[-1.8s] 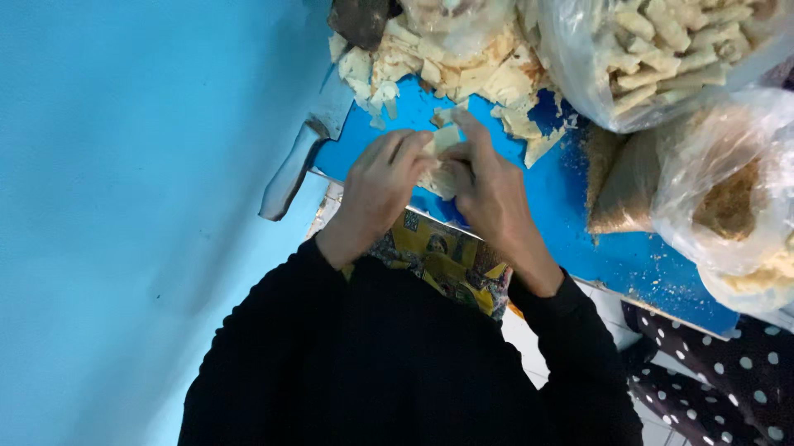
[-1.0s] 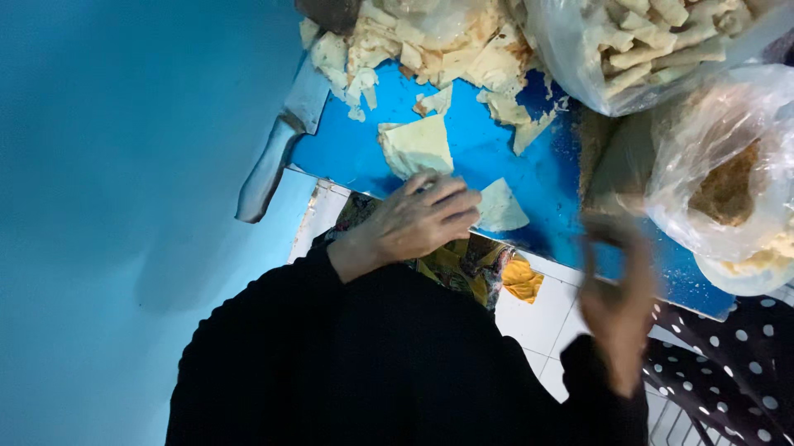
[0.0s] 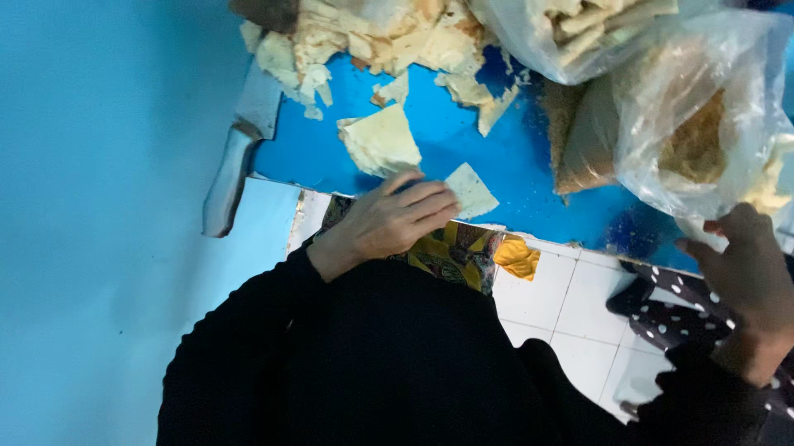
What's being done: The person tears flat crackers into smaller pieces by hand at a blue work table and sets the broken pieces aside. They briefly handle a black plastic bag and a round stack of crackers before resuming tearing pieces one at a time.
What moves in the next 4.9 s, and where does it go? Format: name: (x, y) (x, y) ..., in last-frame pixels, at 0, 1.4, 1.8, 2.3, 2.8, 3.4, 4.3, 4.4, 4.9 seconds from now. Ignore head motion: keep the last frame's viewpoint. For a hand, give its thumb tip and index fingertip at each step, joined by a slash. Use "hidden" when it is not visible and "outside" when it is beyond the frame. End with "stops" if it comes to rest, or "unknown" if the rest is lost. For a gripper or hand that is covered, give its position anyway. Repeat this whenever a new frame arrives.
left hand: (440, 219)/(457, 206) (443, 218)/(456, 207) (442, 220)/(455, 210) (440, 219)/(452, 210) (440, 214)/(444, 198) (441, 194)/(430, 185) (445, 220)/(456, 203) (445, 220)/(456, 203) (458, 199)/(460, 191)
right hand: (678, 245)/(704, 227) (493, 184)/(471, 171) (497, 197)/(481, 168) (693, 163)/(684, 146) (658, 150)/(677, 112) (479, 209)/(462, 185) (487, 211)/(492, 175) (478, 215)/(495, 168) (468, 209)/(480, 155)

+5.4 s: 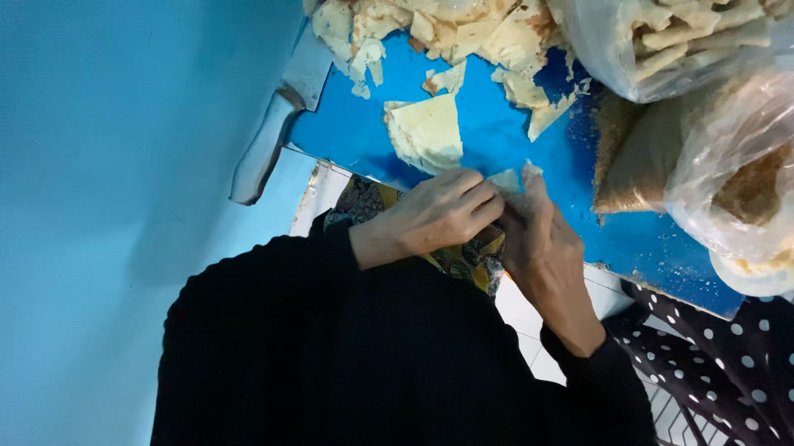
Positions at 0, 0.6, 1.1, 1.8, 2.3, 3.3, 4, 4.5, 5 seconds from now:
pale triangular wrapper sheet: hidden hidden hidden hidden hidden (431, 111) (520, 143) (525, 152) (536, 153)
thin speckled wrapper sheet: hidden hidden hidden hidden hidden hidden (514, 144) (513, 164) (493, 164)
left hand: (483, 213)/(493, 202) (480, 203)/(485, 193) (487, 197)/(491, 187) (508, 214)/(520, 140) (415, 165)/(415, 143) (410, 174)/(421, 147) (507, 158)/(491, 80) (494, 158)/(507, 137) (465, 152)/(488, 140)
right hand: (512, 213)/(529, 170) (509, 209)/(535, 169) (515, 200)/(548, 152) (536, 208)/(547, 154) (610, 111)/(630, 86) (454, 135)/(470, 64) (553, 142)/(574, 55) (533, 165)/(572, 96) (545, 161)/(587, 109)

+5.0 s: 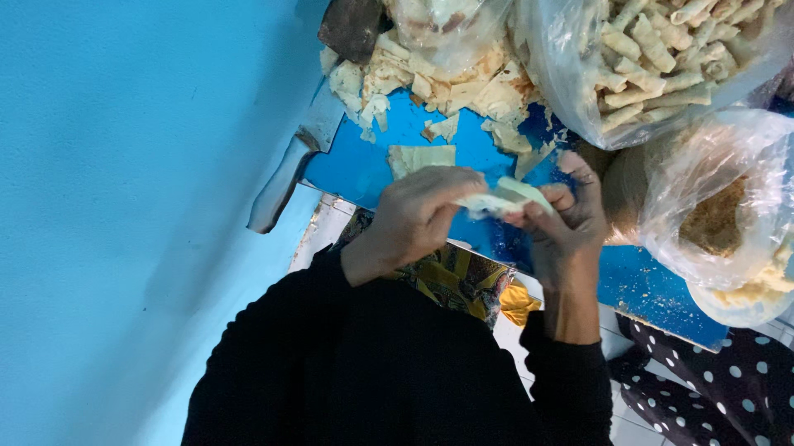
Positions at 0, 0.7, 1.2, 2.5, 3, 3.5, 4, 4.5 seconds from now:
pale triangular wrapper sheet: (522, 196) (504, 217) (496, 230) (501, 213) (534, 199) (542, 210) (505, 228) (496, 238)
thin speckled wrapper sheet: (484, 204) (416, 135) stops
left hand: (459, 193)/(479, 183) (520, 222)/(523, 204) (479, 238)/(487, 230) (500, 200)/(504, 190) (518, 217)/(501, 201) (498, 202)/(492, 201) (472, 236)/(490, 222) (470, 260)/(472, 251)
right hand: (530, 203)/(565, 159) (522, 227)/(564, 154) (548, 241)/(551, 207) (505, 225)/(538, 166) (546, 200)/(556, 161) (553, 206)/(569, 171) (507, 243)/(518, 203) (703, 234)/(743, 207)

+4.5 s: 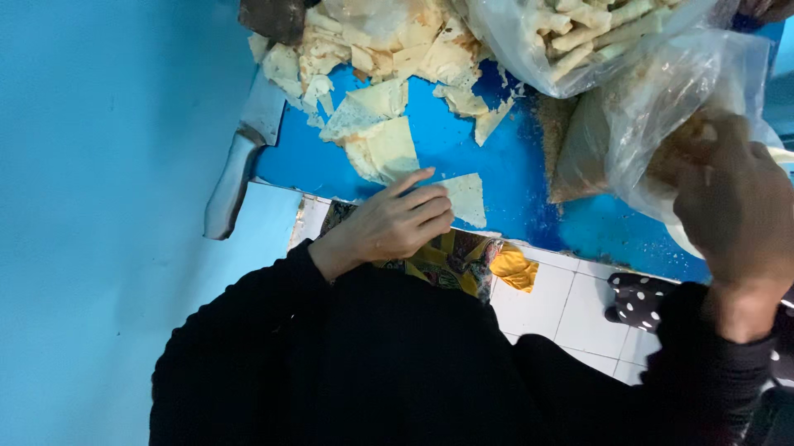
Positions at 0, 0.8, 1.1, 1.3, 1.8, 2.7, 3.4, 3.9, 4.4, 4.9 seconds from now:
left hand: (445, 229)/(446, 219) (444, 217)/(433, 203) (441, 208)/(431, 205) (447, 211)/(435, 206) (446, 224)/(453, 213) (464, 211)/(465, 199) (460, 206)/(465, 187) (457, 222)/(459, 207) (452, 196)/(450, 144) (377, 116)/(382, 106)
right hand: (673, 164)/(710, 129) (577, 195)/(593, 172) (471, 222)/(463, 206) (501, 222)/(492, 206) (504, 218)/(512, 181) (484, 202)/(491, 154) (482, 203)/(493, 160) (488, 217)/(492, 186) (482, 192)/(487, 151) (405, 177)/(415, 116)

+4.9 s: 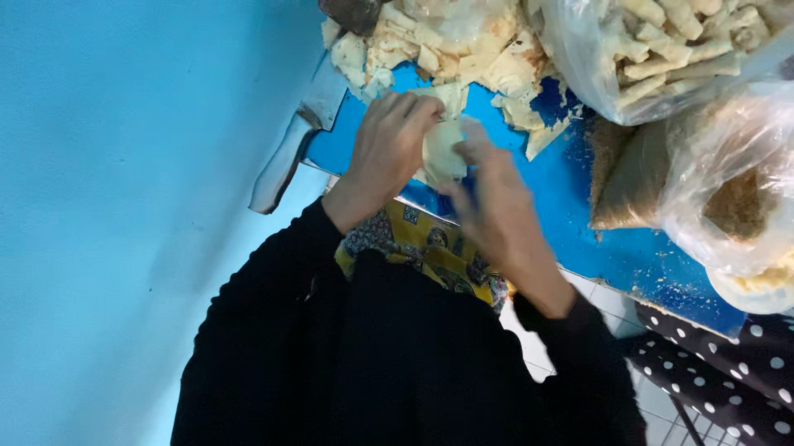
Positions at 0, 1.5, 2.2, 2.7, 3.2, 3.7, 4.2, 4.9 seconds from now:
pale triangular wrapper sheet: (444, 149) (509, 191) (502, 188) (505, 188) (512, 191) (535, 191) (500, 200) (505, 226)
pale four-sided wrapper piece: hidden hidden hidden hidden hidden (520, 181) (481, 162) (473, 162)
left hand: (430, 121)/(437, 112) (477, 221)/(494, 209) (477, 223)/(491, 210) (483, 231)/(500, 213) (489, 228)/(500, 213) (493, 224)/(507, 204) (458, 160)/(467, 144) (481, 250)/(491, 232)
right hand: (450, 186)/(473, 128) (544, 162)/(563, 106) (514, 202)/(525, 166) (521, 200)/(541, 156) (548, 184)/(574, 135) (560, 181)/(592, 137) (516, 211)/(522, 183) (701, 318)/(735, 310)

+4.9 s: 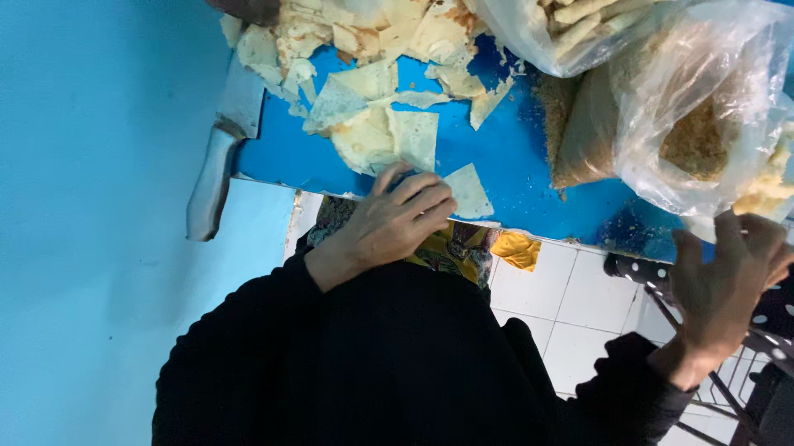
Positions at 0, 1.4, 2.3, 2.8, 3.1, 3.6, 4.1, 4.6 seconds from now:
right hand: (680, 247)/(712, 234) (512, 201)/(471, 170) (676, 151)/(682, 122) (614, 177)/(622, 168) (465, 221)/(460, 198) (486, 227)/(472, 203) (468, 226)/(492, 184) (472, 223)/(522, 171)

